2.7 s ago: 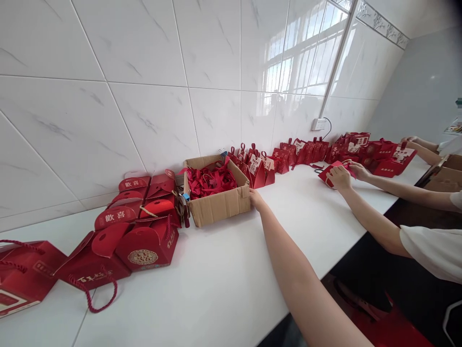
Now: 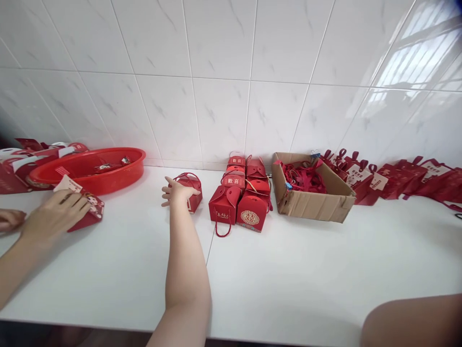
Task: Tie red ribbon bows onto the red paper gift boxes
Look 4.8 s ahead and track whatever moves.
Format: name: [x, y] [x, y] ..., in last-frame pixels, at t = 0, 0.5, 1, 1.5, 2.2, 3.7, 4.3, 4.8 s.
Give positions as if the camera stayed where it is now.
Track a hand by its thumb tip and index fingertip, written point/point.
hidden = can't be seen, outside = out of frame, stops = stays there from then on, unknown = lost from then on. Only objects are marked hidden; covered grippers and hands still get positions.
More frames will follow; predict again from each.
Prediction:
red gift box with rope handles: [190, 193] [190, 193] [252, 175] [284, 192] [314, 212] [307, 236] stops
open cardboard box of ribbons: [310, 189] [310, 189] [310, 189] [310, 189] [310, 189] [310, 183] [313, 182] [329, 186]

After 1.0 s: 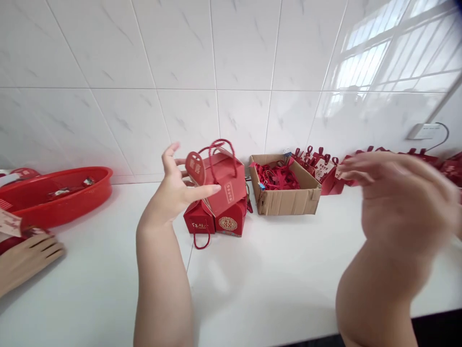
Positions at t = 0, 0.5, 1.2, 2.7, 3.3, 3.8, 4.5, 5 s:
red gift box with rope handles: [220, 183] [247, 196] [274, 212] [272, 236] stops
red satin ribbon: hidden hidden hidden hidden hidden [293, 168] [277, 160] [217, 150]
left hand: [218, 183]/[179, 147] [252, 204]/[229, 169] [271, 226]/[251, 184] [257, 238]/[255, 207] [259, 240]/[257, 210] [266, 225]/[263, 199] [259, 176]/[260, 190] unknown
right hand: [354, 167]/[330, 164] [306, 217]/[295, 229] [293, 174]/[278, 172] [286, 195]/[280, 190] [286, 202]/[287, 205] [308, 164]/[297, 148] [345, 147]/[315, 136] [356, 152]/[338, 145]

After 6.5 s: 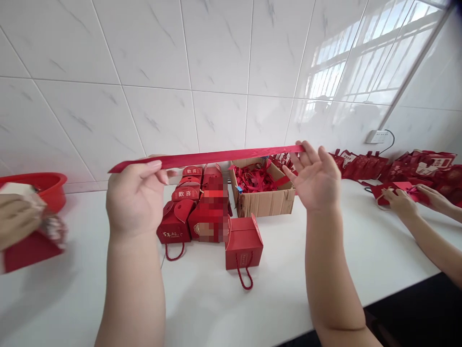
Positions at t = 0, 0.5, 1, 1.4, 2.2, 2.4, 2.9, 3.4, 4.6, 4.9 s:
red satin ribbon: [213, 156] [211, 158] [263, 250] [267, 253] [275, 244] [274, 244] [274, 243] [274, 240] [264, 249] [263, 249]
left hand: [159, 167]/[156, 180] [132, 167]/[121, 178] [241, 192]/[231, 215] [252, 198]/[249, 209] [248, 222]/[248, 222] [246, 222]/[248, 221] [243, 222]/[247, 220] [247, 219]/[245, 228] [225, 225]/[214, 228] [226, 224]/[215, 232]
right hand: [316, 148]/[297, 138] [344, 151]/[320, 142] [273, 186]/[265, 175] [258, 201]/[262, 209] [269, 222]/[279, 221] [269, 219]/[279, 219] [268, 222]/[278, 221] [258, 223]/[269, 221] [234, 221]/[245, 226] [232, 221]/[243, 226]

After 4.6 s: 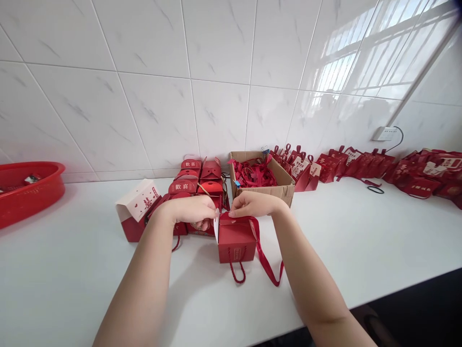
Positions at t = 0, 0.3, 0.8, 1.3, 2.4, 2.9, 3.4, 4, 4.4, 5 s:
red satin ribbon: [258, 246] [258, 246] [258, 246] [258, 246] [209, 206] [230, 216] [236, 211] [253, 207] [253, 206] [251, 214]
left hand: [219, 220]/[208, 223] [221, 219]/[209, 227] [219, 221]/[207, 224] [217, 218]/[204, 218] [155, 155]/[157, 164] [160, 161]/[162, 153] [180, 154]/[178, 144] [215, 145]/[212, 135] [217, 141]/[210, 140] [221, 146]/[218, 137]
right hand: [229, 217]/[240, 221] [226, 217]/[238, 221] [225, 219]/[237, 223] [224, 218]/[236, 223] [266, 238]/[270, 246] [276, 197]/[277, 205] [266, 160]/[268, 164] [271, 152]/[269, 158] [274, 151]/[271, 161] [276, 153]/[268, 155]

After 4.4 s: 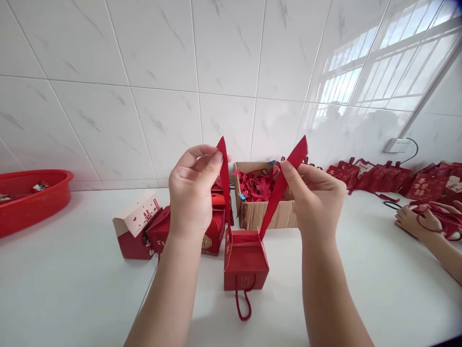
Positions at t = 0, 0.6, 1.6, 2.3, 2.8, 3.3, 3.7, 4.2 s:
red satin ribbon: [263, 231] [261, 242] [269, 237] [270, 236] [267, 243] [266, 243] [268, 248] [243, 232]
left hand: [223, 156]/[215, 154] [227, 161]/[224, 151] [261, 179]/[255, 176] [263, 192]/[263, 194] [240, 192]/[253, 205] [245, 204]/[252, 201] [246, 190]/[250, 192] [175, 234]/[172, 239]
right hand: [285, 167]/[282, 177] [289, 169]/[279, 171] [264, 187]/[257, 193] [274, 177]/[266, 182] [260, 200]/[255, 208] [259, 197]/[255, 208] [263, 185]/[258, 196] [313, 215]/[309, 217]

